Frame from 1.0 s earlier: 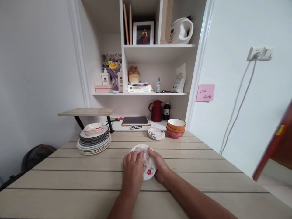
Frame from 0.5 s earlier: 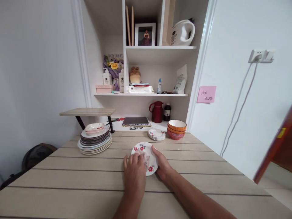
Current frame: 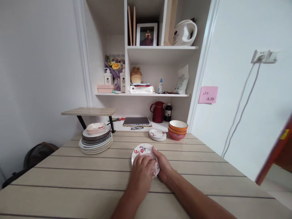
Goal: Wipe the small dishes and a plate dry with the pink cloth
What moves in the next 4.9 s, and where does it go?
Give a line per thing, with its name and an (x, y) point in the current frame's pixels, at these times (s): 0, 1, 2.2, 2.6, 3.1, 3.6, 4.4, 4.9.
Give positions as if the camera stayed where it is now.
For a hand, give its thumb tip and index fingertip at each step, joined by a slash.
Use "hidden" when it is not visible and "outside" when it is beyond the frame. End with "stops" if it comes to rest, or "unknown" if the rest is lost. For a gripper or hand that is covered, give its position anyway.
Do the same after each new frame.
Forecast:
small white dish with red flowers: (146, 160) (147, 159) (146, 162) (146, 161) (145, 161) (144, 167) (149, 157) (149, 157)
pink cloth: (153, 166) (145, 159) (140, 155) (150, 162) (139, 156) (147, 163) (144, 157) (148, 159)
left hand: (151, 169)/(157, 162) (143, 163)/(145, 154) (137, 157)/(138, 150) (146, 164)/(150, 156) (136, 158)/(136, 150) (144, 163)/(146, 156) (144, 163)/(143, 148) (145, 163)/(151, 160)
right hand: (151, 147)/(143, 153) (153, 146)/(145, 149) (150, 147)/(143, 151) (151, 147)/(143, 152) (151, 147)/(144, 151) (148, 149)/(141, 156) (156, 145)/(147, 147) (157, 145)/(147, 148)

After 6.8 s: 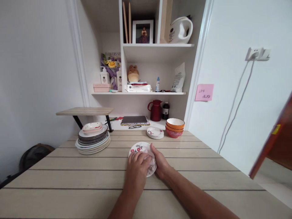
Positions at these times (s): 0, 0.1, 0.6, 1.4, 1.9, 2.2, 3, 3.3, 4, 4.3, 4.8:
small white dish with red flowers: (142, 159) (143, 160) (144, 157) (141, 163) (144, 156) (142, 161) (144, 153) (145, 149) (142, 152) (147, 155) (144, 152)
pink cloth: (150, 163) (146, 156) (148, 162) (149, 164) (145, 161) (144, 154) (144, 150) (148, 146) (142, 153) (143, 144) (139, 154)
left hand: (148, 164)/(153, 159) (143, 159)/(147, 152) (145, 165)/(148, 159) (145, 164)/(148, 156) (142, 163)/(145, 156) (142, 158)/(145, 151) (141, 149)/(145, 147) (145, 148)/(146, 143) (140, 147)/(145, 144) (143, 147)/(148, 145) (134, 146)/(145, 145)
right hand: (150, 144)/(140, 151) (149, 144)/(140, 150) (153, 143)/(141, 149) (148, 146)/(140, 152) (152, 144)/(142, 148) (147, 146)/(139, 151) (151, 143)/(144, 145) (156, 140)/(155, 136) (145, 157)/(140, 151) (146, 147)/(140, 142) (144, 155)/(135, 152)

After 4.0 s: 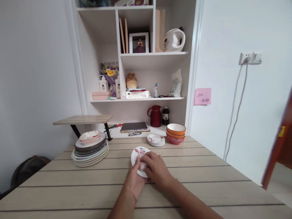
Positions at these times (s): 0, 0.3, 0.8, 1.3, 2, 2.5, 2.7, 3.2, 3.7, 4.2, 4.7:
small white dish with red flowers: (142, 162) (148, 166) (144, 162) (137, 159) (144, 162) (141, 162) (140, 161) (137, 161) stops
pink cloth: (142, 163) (144, 153) (140, 164) (140, 164) (145, 155) (142, 165) (141, 165) (138, 165) stops
left hand: (140, 156)/(146, 153) (143, 157)/(149, 154) (134, 155)/(146, 154) (130, 155)/(140, 152) (139, 156)/(145, 154) (137, 156)/(143, 154) (137, 156)/(143, 154) (135, 156)/(139, 154) stops
right hand: (146, 167)/(140, 161) (146, 156)/(140, 151) (144, 166)/(135, 162) (146, 168)/(137, 164) (150, 159)/(143, 152) (148, 168)/(138, 163) (147, 168)/(136, 163) (144, 167)/(133, 162) stops

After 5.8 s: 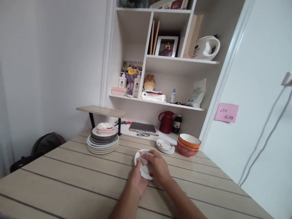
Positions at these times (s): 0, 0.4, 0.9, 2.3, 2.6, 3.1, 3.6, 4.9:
small white dish with red flowers: (145, 164) (145, 162) (143, 159) (150, 164) (153, 167) (148, 158) (152, 160) (139, 157)
pink cloth: (145, 159) (144, 164) (143, 164) (149, 159) (154, 154) (154, 154) (146, 159) (144, 162)
left hand: (139, 157)/(146, 155) (141, 156)/(148, 155) (137, 154)/(144, 153) (146, 155)/(153, 157) (151, 158)/(156, 159) (144, 153)/(150, 149) (141, 154)/(153, 155) (131, 152)/(142, 149)
right hand: (146, 161)/(141, 157) (147, 165)/(139, 161) (146, 166)/(138, 163) (151, 161)/(145, 158) (157, 155)/(152, 151) (157, 159)/(152, 152) (149, 162)/(141, 157) (147, 168)/(141, 161)

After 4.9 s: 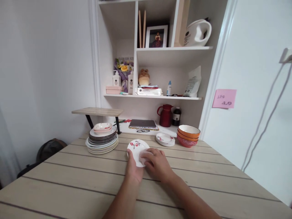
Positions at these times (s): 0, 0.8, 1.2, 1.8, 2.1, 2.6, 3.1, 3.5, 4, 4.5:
small white dish with red flowers: (139, 153) (136, 155) (152, 163) (149, 159) (140, 153) (149, 159) (149, 156) (140, 152) (147, 156) (149, 157)
pink cloth: (143, 158) (140, 158) (149, 154) (146, 155) (144, 157) (148, 150) (145, 156) (141, 157) (146, 151) (145, 154)
left hand: (130, 149)/(141, 145) (130, 151)/(140, 147) (143, 153)/(152, 152) (141, 151)/(151, 150) (131, 149)/(143, 146) (140, 148)/(152, 148) (139, 148)/(150, 149) (130, 148)/(142, 146) (136, 149)/(147, 147) (139, 149)/(149, 149)
right hand: (147, 162)/(140, 157) (145, 164)/(138, 158) (151, 157)/(146, 150) (149, 159)/(142, 153) (148, 162)/(141, 156) (152, 153)/(146, 148) (146, 159)/(139, 154) (146, 163)/(138, 156) (150, 156)/(144, 150) (147, 158)/(141, 152)

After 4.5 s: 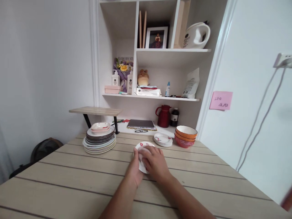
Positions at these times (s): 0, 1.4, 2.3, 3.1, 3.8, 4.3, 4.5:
small white dish with red flowers: (146, 157) (150, 160) (140, 154) (137, 154) (145, 155) (134, 151) (150, 157)
pink cloth: (143, 154) (146, 151) (146, 153) (136, 159) (139, 156) (138, 156) (142, 152)
left hand: (137, 149)/(147, 150) (141, 150)/(151, 150) (130, 149)/(141, 145) (129, 151)/(140, 149) (134, 150)/(145, 149) (126, 149)/(136, 145) (137, 150)/(148, 150)
right hand: (145, 159)/(139, 153) (150, 155)/(144, 149) (150, 158)/(144, 151) (140, 165)/(132, 158) (141, 160)/(134, 154) (141, 162)/(134, 155) (143, 157)/(138, 151)

